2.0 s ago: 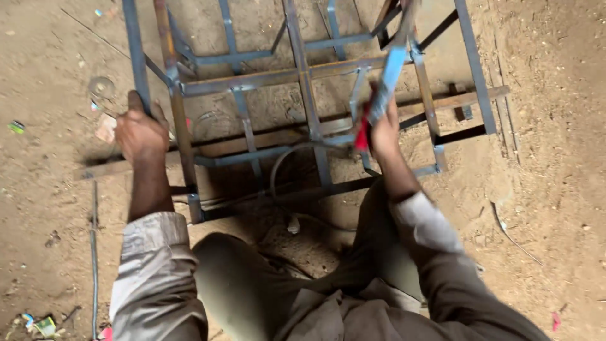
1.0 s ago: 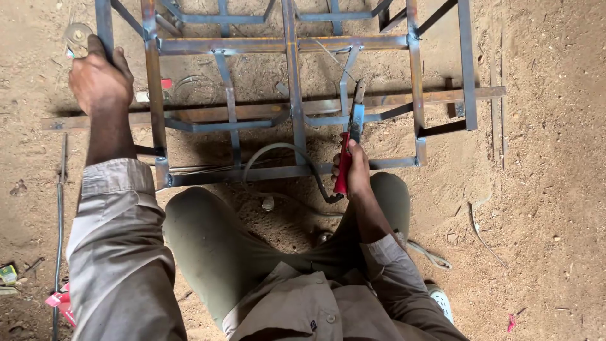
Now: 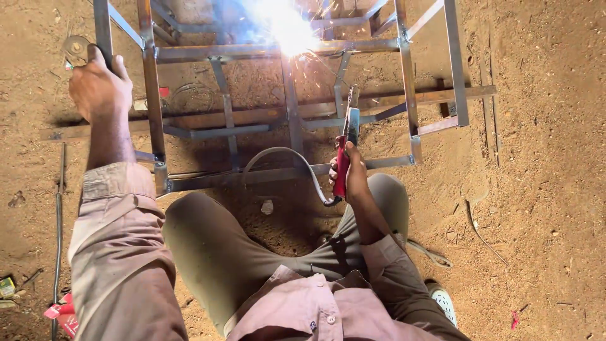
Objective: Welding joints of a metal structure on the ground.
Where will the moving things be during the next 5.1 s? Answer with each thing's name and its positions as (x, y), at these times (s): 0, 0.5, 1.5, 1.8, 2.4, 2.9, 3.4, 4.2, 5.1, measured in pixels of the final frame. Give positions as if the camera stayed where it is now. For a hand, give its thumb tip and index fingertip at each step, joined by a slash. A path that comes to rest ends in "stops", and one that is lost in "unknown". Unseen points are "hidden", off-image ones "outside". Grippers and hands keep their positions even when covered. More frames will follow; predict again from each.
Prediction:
red and blue welding electrode holder: (347, 142) (348, 143) (351, 144) (351, 143) (351, 144) (352, 143) (351, 143) (303, 140) (269, 134)
right hand: (353, 142)/(339, 158) (358, 143)/(338, 154) (367, 140)/(342, 150) (364, 141)/(343, 155) (365, 141)/(344, 152) (362, 142)/(345, 150) (357, 143)/(343, 148) (291, 157)/(308, 134) (271, 136)/(271, 136)

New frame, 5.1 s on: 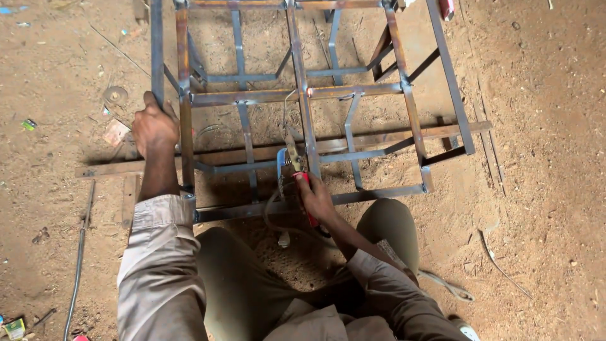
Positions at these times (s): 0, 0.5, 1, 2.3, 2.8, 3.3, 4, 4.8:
left hand: (169, 102)/(153, 102) (277, 229)/(270, 201) (239, 145)/(188, 74) (170, 114)/(147, 115) (169, 116)/(147, 117) (169, 115)/(147, 117) (168, 114)/(147, 118) (168, 114)/(142, 113)

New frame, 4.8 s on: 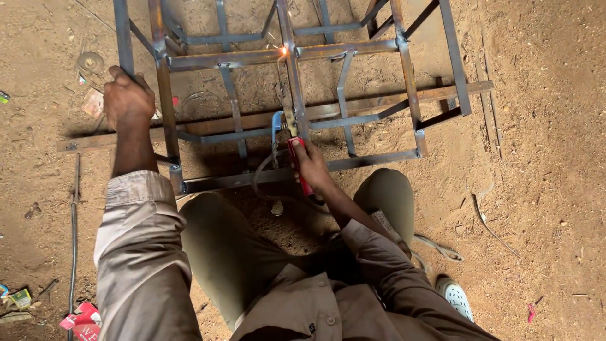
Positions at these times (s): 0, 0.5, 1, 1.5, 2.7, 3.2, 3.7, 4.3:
red and blue welding electrode holder: (294, 138) (316, 138) (311, 142) (294, 145) (304, 142) (295, 145) stops
left hand: (140, 75)/(111, 74) (144, 76)/(123, 78) (142, 74)/(121, 75) (144, 76)/(123, 78) stops
right hand: (296, 141)/(290, 145) (326, 137)/(310, 149) (316, 152)/(305, 152) (300, 149)/(293, 152) (314, 145)/(298, 153) (303, 148)/(293, 155) stops

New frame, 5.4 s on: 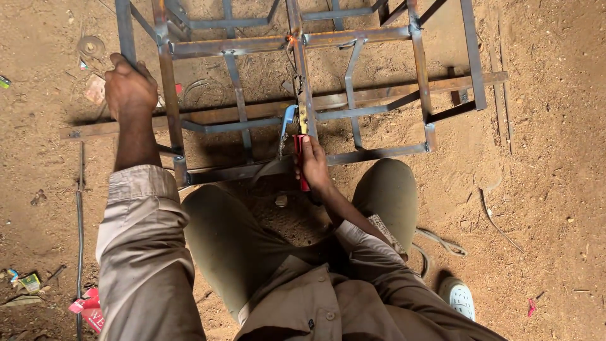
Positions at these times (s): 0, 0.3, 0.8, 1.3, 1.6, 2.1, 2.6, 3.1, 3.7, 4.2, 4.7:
red and blue welding electrode holder: (301, 134) (302, 134) (305, 133) (303, 132) (301, 133) (300, 133) (302, 133) (302, 133) (304, 132) (329, 103) (309, 106)
left hand: (141, 63)/(119, 64) (140, 63)/(121, 65) (140, 63)/(119, 62) (140, 64)/(118, 61) (135, 60)/(118, 61) (136, 61)/(122, 64) (141, 60)/(121, 63) (141, 60)/(120, 63) (143, 62)/(120, 62) (153, 72)/(134, 68) (126, 61)/(127, 73)
right hand: (306, 137)/(296, 144) (309, 136)/(298, 142) (314, 136)/(303, 146) (307, 141)/(314, 135) (305, 140)/(310, 135) (305, 138)/(300, 142) (305, 137)/(300, 141) (306, 138)/(299, 143) (306, 136)/(298, 140) (332, 128)/(333, 113) (299, 136)/(322, 108)

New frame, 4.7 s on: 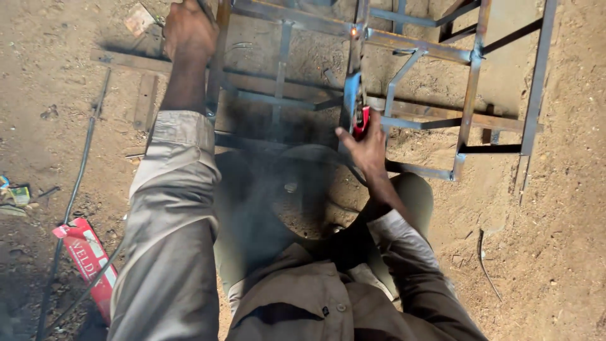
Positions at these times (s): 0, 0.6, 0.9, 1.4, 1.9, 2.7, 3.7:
red and blue welding electrode holder: (357, 102) (342, 102) stops
left hand: (190, 1)/(186, 13) outside/(188, 11) (211, 22)/(185, 12) (201, 3)/(188, 6) (203, 4)/outside (203, 3)/(189, 12) (202, 6)/outside
right hand: (338, 129)/(368, 108) (328, 132)/(357, 110) (326, 131)/(357, 111) (326, 129)/(354, 111) (325, 130)/(346, 114) (324, 127)/(358, 107) (326, 128)/(353, 111)

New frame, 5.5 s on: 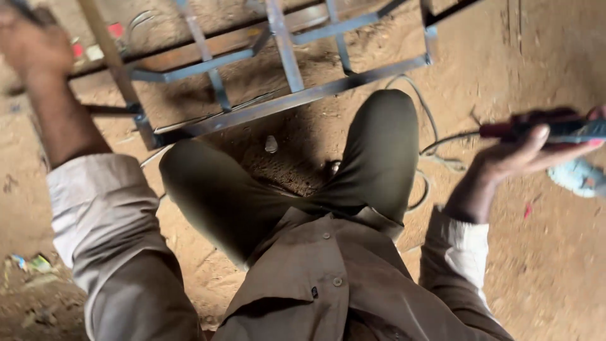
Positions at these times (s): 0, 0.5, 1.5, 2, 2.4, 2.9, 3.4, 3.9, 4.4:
red and blue welding electrode holder: (554, 131) (342, 37) (371, 13) (346, 31) (344, 32) (325, 27) outside stops
left hand: (38, 16)/(15, 13) (41, 46)/outside (35, 47)/(24, 46) (35, 47)/(13, 44) (40, 41)/(15, 39) (49, 40)/(15, 35) (75, 52)/(29, 37) (62, 46)/(40, 38) (68, 53)/(36, 39)
right hand: (535, 122)/(602, 127) (338, 31)/(345, 31) (348, 20)/(357, 25) (335, 33)/(333, 41) (333, 33)/(335, 44) (300, 38)/(312, 40) outside stops

